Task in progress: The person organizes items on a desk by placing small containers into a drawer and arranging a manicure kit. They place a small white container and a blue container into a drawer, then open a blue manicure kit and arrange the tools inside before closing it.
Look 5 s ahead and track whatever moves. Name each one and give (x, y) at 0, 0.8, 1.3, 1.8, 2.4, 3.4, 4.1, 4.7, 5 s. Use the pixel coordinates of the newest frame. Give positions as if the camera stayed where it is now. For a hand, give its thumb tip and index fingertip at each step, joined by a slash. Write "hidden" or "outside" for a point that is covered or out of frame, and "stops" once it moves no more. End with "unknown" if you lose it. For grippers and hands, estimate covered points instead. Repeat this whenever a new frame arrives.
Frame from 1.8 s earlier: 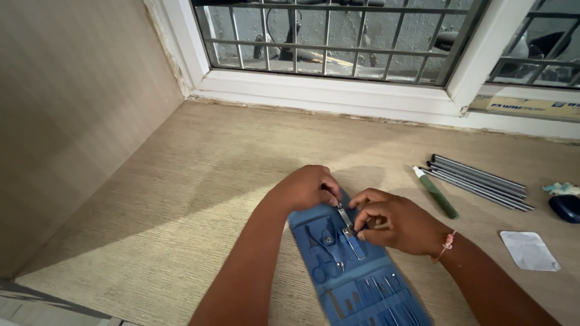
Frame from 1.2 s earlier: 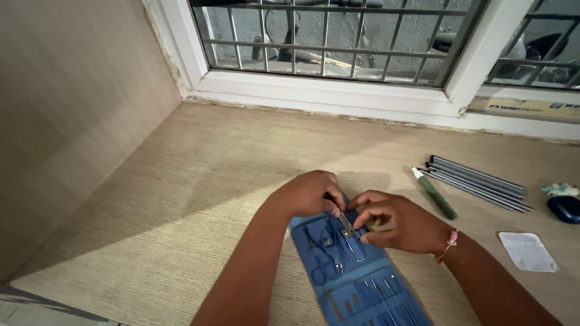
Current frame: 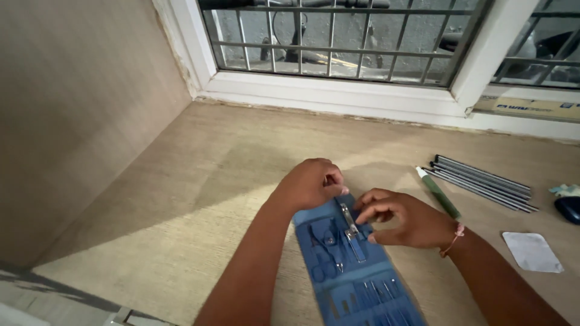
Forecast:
left hand: (346, 195)/(339, 187) (355, 250)/(352, 229) (354, 248)/(351, 232) (346, 238)/(354, 232) (357, 250)/(350, 235) (356, 249)/(348, 228) (354, 247)/(351, 227) (357, 244)/(348, 233) (353, 243)/(348, 232)
right hand: (369, 242)/(357, 228) (369, 237)/(369, 232) (363, 214)/(347, 205) (356, 218)/(337, 208) (352, 221)/(337, 201) (351, 223)/(336, 210) (351, 215)/(344, 210) (357, 220)/(339, 202) (360, 220)/(340, 202)

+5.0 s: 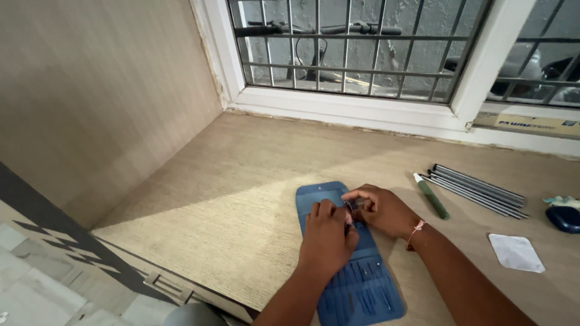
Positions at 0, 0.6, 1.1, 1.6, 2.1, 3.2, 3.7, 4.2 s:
silver nail clipper: (349, 207) (348, 206) (347, 205) (350, 209) (355, 222) (359, 224) stops
left hand: (352, 232)/(347, 223) (353, 234)/(352, 224) (358, 233)/(350, 224) (357, 232)/(350, 224) (357, 232)/(350, 224) (357, 233)/(350, 222) (364, 233)/(350, 221) (364, 233)/(350, 221)
right hand: (361, 214)/(344, 199) (355, 210)/(344, 206) (348, 208)/(344, 192) (351, 212)/(347, 199) (357, 211)/(348, 201) (361, 210)/(348, 205) (365, 214)/(352, 209) (368, 215)/(363, 210)

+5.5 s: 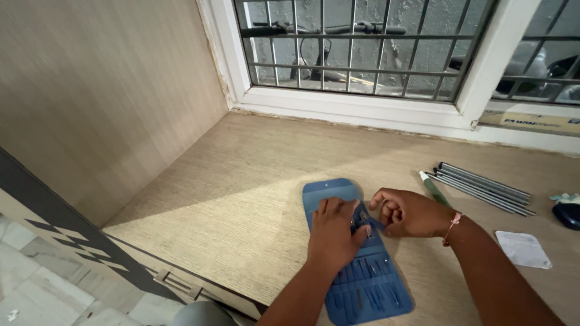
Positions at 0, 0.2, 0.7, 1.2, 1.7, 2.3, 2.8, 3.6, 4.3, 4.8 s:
silver nail clipper: (366, 222) (366, 223) (367, 226) (367, 228) (366, 226) (367, 225) (365, 231) (360, 208) stops
left hand: (368, 230)/(356, 201) (367, 230)/(359, 210) (367, 231)/(358, 215) (354, 224)/(358, 215) (352, 223)/(357, 215) (338, 212)/(346, 208) (322, 209)/(330, 209) (320, 207)/(328, 205) (320, 211)/(328, 209) (321, 212)/(328, 210)
right hand: (382, 234)/(373, 211) (380, 235)/(371, 214) (374, 239)/(361, 209) (372, 240)/(360, 212) (369, 240)/(359, 213) (367, 243)/(361, 210) (365, 250)/(361, 222) (369, 232)/(361, 225) (371, 249)/(363, 230) (367, 250)/(363, 232)

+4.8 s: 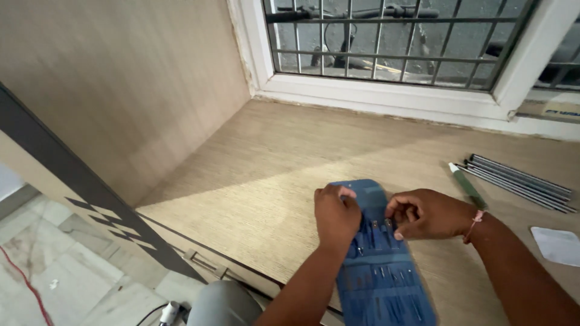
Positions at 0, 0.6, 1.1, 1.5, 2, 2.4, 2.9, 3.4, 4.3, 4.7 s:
blue manicure kit case: (375, 258) (378, 256) (371, 215) (376, 221) stops
left hand: (345, 199)/(353, 197) (362, 199)/(358, 186) (365, 162)/(348, 155) (360, 160)/(357, 162) stops
right hand: (392, 238)/(387, 220) (399, 204)/(390, 196) (398, 195)/(394, 187) (376, 208)/(368, 175) (374, 223)/(365, 179) (375, 221)/(366, 176) (371, 220)/(366, 180) (369, 223)/(366, 191) (367, 223)/(364, 179) (367, 223)/(361, 181)

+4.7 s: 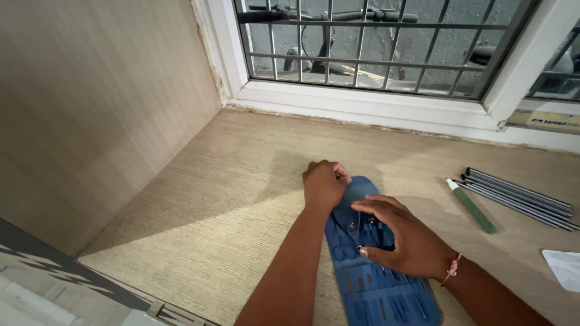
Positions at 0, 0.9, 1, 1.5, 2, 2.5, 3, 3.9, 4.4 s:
blue manicure kit case: (374, 259) (369, 256) (369, 256) (369, 256) (371, 257) (368, 235) stops
left hand: (347, 180)/(346, 180) (322, 232)/(356, 209) (323, 232)/(356, 211) (331, 228)/(357, 211) (332, 227)/(357, 210) (338, 206)/(347, 188) (337, 195)/(341, 180) (338, 193)/(340, 179) (333, 187)/(340, 178)
right hand: (362, 256)/(352, 205) (368, 253)/(364, 206) (369, 251)/(366, 203) (371, 251)/(363, 211) (372, 251)/(364, 211) (373, 238)/(375, 231) (368, 261)/(361, 242) stops

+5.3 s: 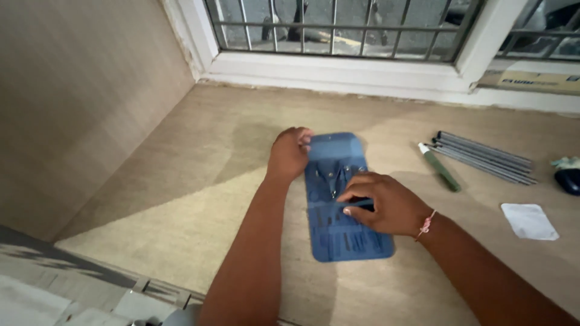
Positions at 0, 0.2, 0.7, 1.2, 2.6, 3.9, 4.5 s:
left hand: (306, 148)/(312, 135) (305, 144)/(313, 132) (312, 152)/(311, 129) (324, 146)/(311, 120) (323, 145)/(319, 140) stops
right hand: (347, 213)/(342, 203) (351, 202)/(354, 199) (360, 189)/(365, 189) (360, 193)/(365, 192) (368, 222)/(385, 214) (379, 261)/(367, 204) (380, 254)/(369, 209)

